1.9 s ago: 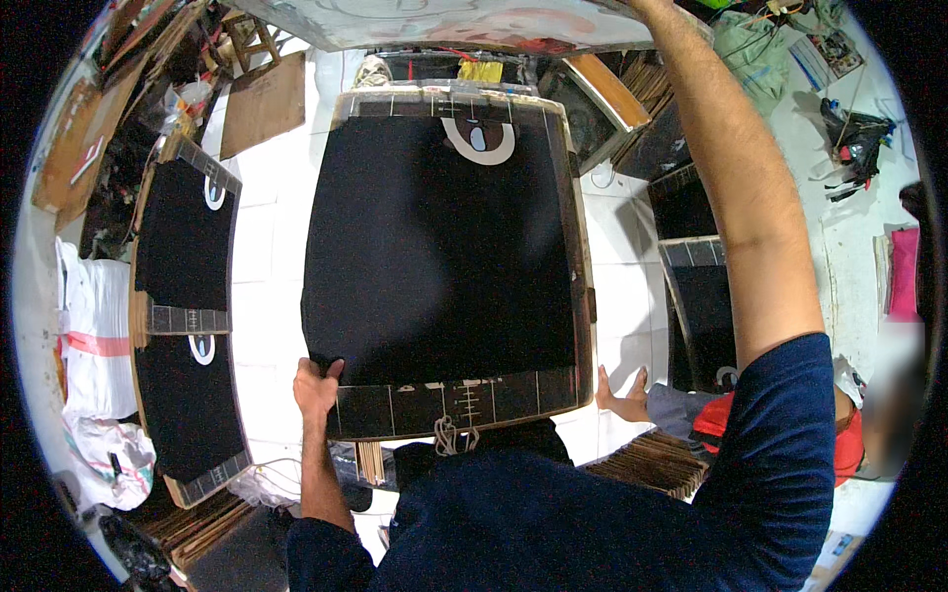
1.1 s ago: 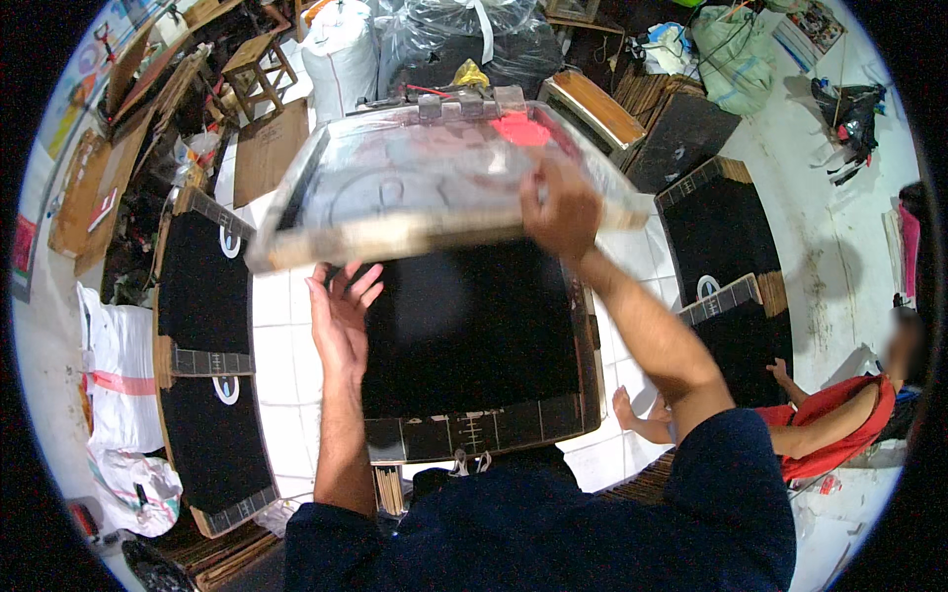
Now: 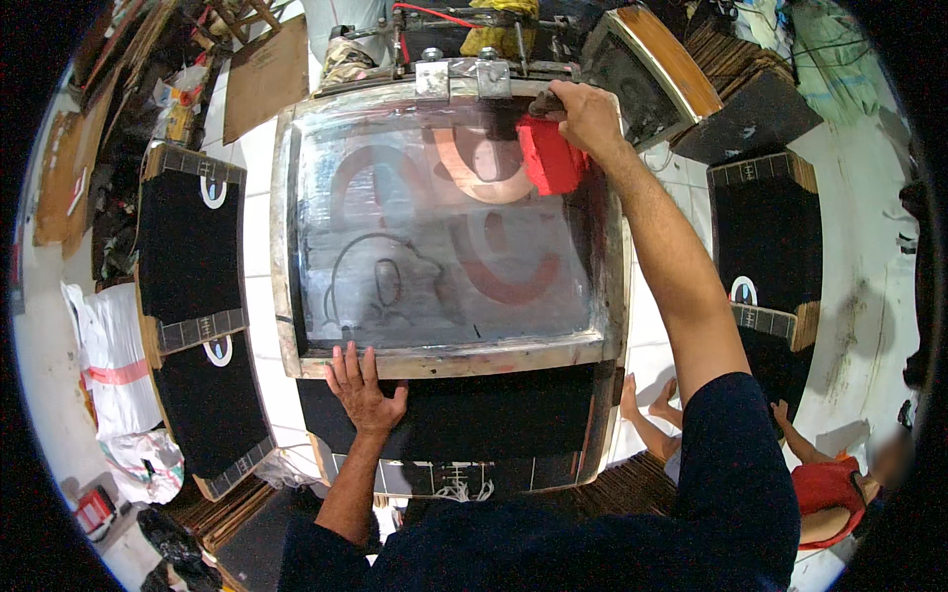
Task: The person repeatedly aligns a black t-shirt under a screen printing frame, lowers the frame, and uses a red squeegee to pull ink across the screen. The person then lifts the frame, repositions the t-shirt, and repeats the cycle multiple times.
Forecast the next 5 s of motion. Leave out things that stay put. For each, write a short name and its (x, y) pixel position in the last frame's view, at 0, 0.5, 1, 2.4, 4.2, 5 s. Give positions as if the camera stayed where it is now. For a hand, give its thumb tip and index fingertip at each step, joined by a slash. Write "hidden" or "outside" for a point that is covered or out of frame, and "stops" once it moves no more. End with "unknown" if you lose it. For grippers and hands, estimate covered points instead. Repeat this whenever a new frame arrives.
wooden screen printing frame: (449, 229) (449, 229) (449, 229) (384, 213) outside (383, 26)
small squeegee with red ink: (551, 108) (547, 109) (562, 168) (581, 118) stops
black t-shirt on a board: hidden hidden hidden hidden (209, 363) (455, 317)
left hand: (401, 377)/(369, 345) (402, 377)/(369, 345) (388, 373)/(372, 347) (265, 349)/(203, 321) (182, 527)/(184, 519) (340, 427)/(320, 421)
right hand: (563, 116)/(551, 91) (569, 117)/(559, 95) (576, 169)/(570, 151) (647, 229)/(681, 193) unknown

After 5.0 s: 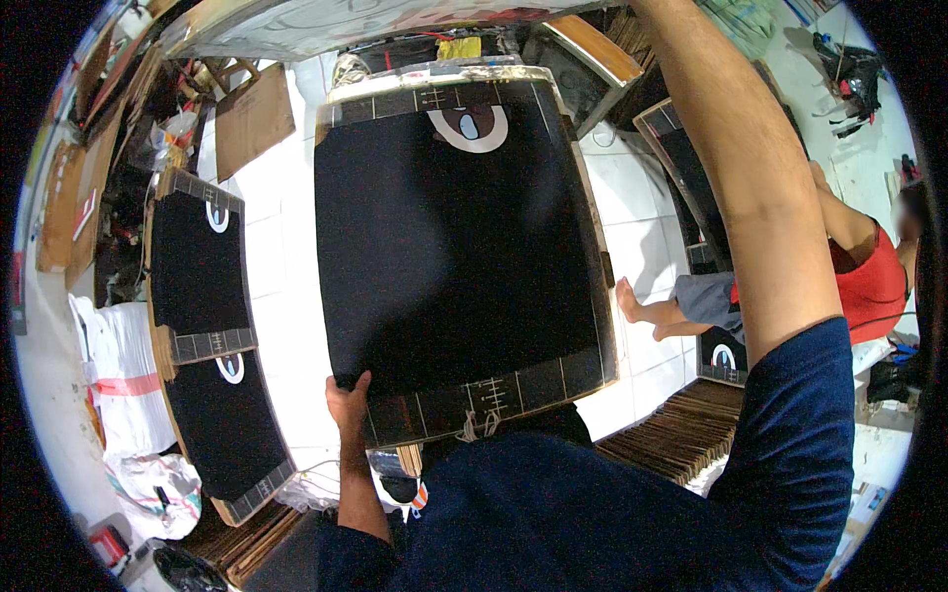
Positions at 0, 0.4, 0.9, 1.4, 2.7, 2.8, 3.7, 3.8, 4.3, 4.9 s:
wooden screen printing frame: (400, 18) (397, 2) (446, 119) (447, 169) (446, 164) (446, 164) (441, 160) (446, 149) (433, 10) outside
small squeegee with red ink: (513, 25) (513, 25) (513, 25) (513, 25) (517, 83) (516, 79) (515, 43) (515, 43) hidden hidden
black t-shirt on a board: (459, 252) (458, 242) (492, 269) stops
left hand: (367, 371)/(346, 374) (364, 351)/(339, 356) (361, 207)/(384, 184) (490, 277)/(467, 253) (482, 281)/(470, 247) (479, 277)/(470, 248) (483, 257)/(477, 231) (489, 236)/(481, 212) (289, 285)/(258, 283) (401, 406)/(395, 405)
right hand: outside outside (536, 124)/(542, 122) (502, 71)/(496, 43) (526, 123)/(519, 112) (522, 114)/(516, 101) (536, 178)/(534, 151) (539, 203)/(545, 172) outside outside

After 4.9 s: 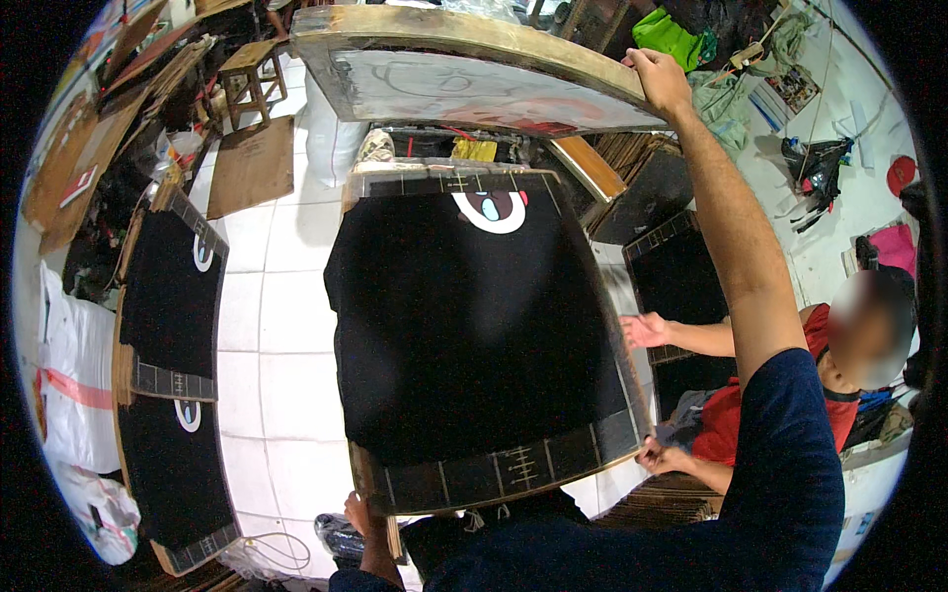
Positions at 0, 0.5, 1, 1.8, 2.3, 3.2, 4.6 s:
wooden screen printing frame: (489, 81) (474, 84) (477, 87) (451, 92) (449, 92) (419, 91) (407, 85)
black t-shirt on a board: hidden (299, 382) (156, 392) (424, 341) (446, 340) (441, 346) (436, 347)
left hand: (373, 494)/(366, 493) (266, 457)/(257, 456) unknown
right hand: (629, 52)/(625, 59) (621, 52)/(619, 52) (618, 45)/(618, 52) (623, 51)/(622, 56) (618, 35)/(617, 44) (618, 19)/(622, 29) (616, 9)/(628, 18)

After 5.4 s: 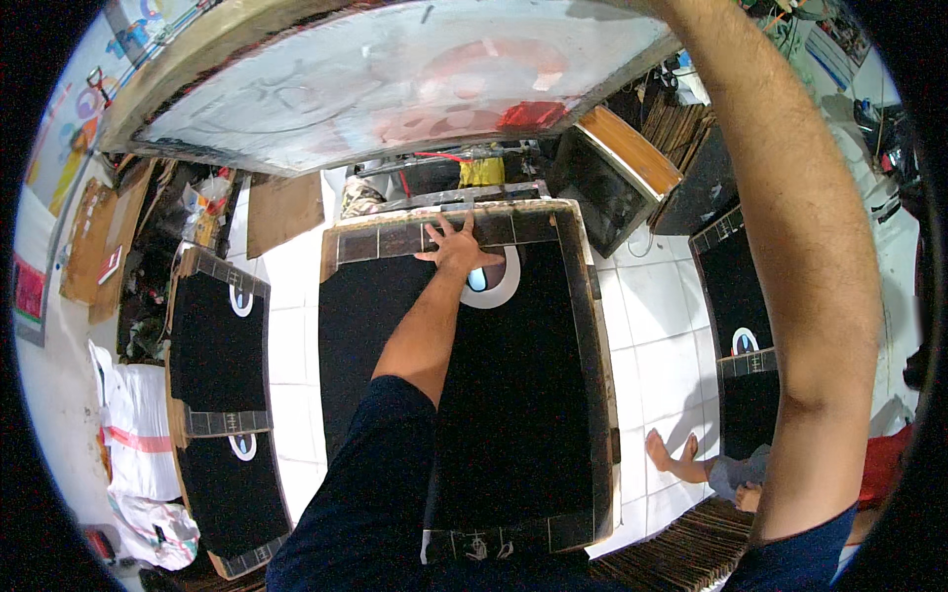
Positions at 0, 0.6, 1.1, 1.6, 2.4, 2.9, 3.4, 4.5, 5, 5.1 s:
wooden screen printing frame: (393, 81) (384, 91) (379, 97) (374, 104) (380, 109) hidden hidden (370, 94) stops
left hand: (501, 266)/(466, 214) (500, 273)/(469, 217) (481, 229)/(444, 206) (594, 352)/(587, 306) (595, 354)/(590, 303) (602, 465)/(606, 423) (603, 462)/(608, 421) (516, 267)/(481, 224) (516, 268)/(482, 224) unknown

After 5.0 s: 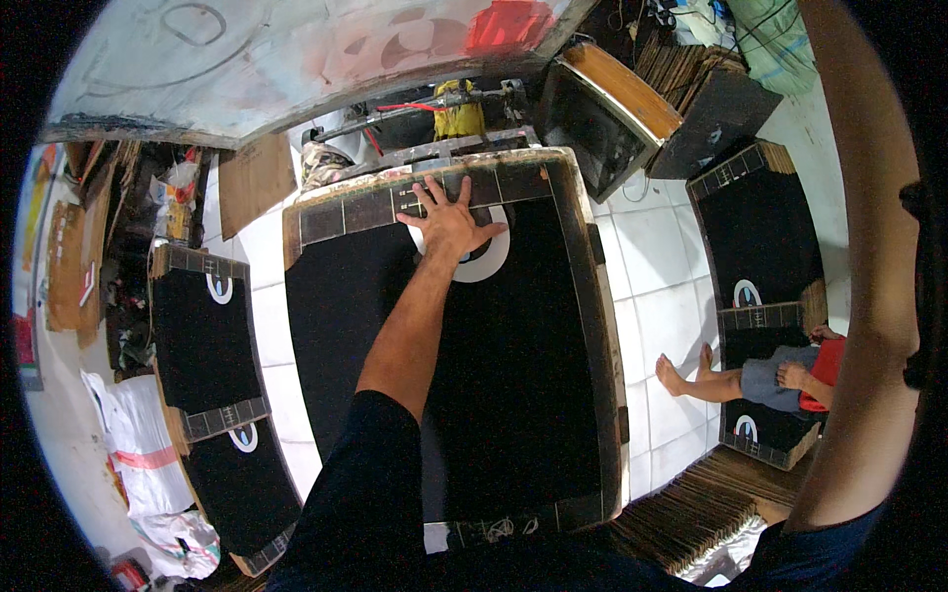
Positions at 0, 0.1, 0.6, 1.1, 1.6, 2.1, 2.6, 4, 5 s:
wooden screen printing frame: (312, 53) (312, 53) (312, 58) (312, 52) (309, 64) (402, 215) (439, 308) (425, 309) (425, 309)
small squeegee with red ink: hidden hidden hidden hidden hidden (496, 158) (496, 158) (492, 202) (515, 212)

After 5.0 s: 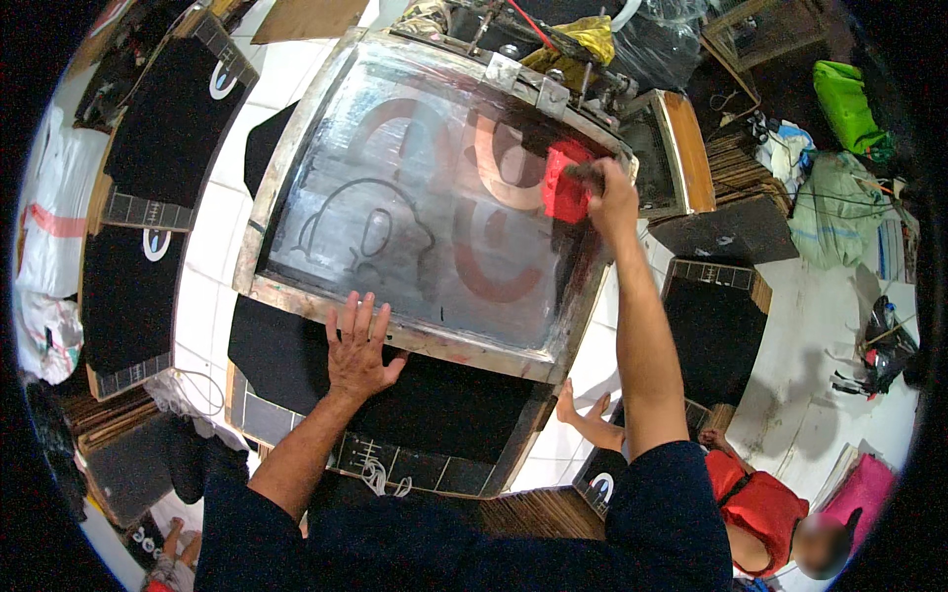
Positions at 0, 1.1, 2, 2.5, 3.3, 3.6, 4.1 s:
wooden screen printing frame: (432, 204) (434, 216) (593, 27) (682, 50) (636, 34) (608, 3) (578, 31)
small squeegee with red ink: (584, 175) (593, 140) hidden hidden hidden hidden hidden
black t-shirt on a board: hidden hidden hidden (286, 346) (76, 316) (118, 285) (379, 295)
left hand: (399, 354)/(384, 304) (384, 349)/(388, 319) (273, 378)/(271, 383) (271, 405)/(268, 397) unknown
right hand: (592, 185)/(594, 162) (614, 147)/(629, 122) (831, 98)/(818, 112) (845, 100)/(828, 101) (820, 38)/(808, 46) (816, 42)/(810, 54) (848, 72)/(830, 88)

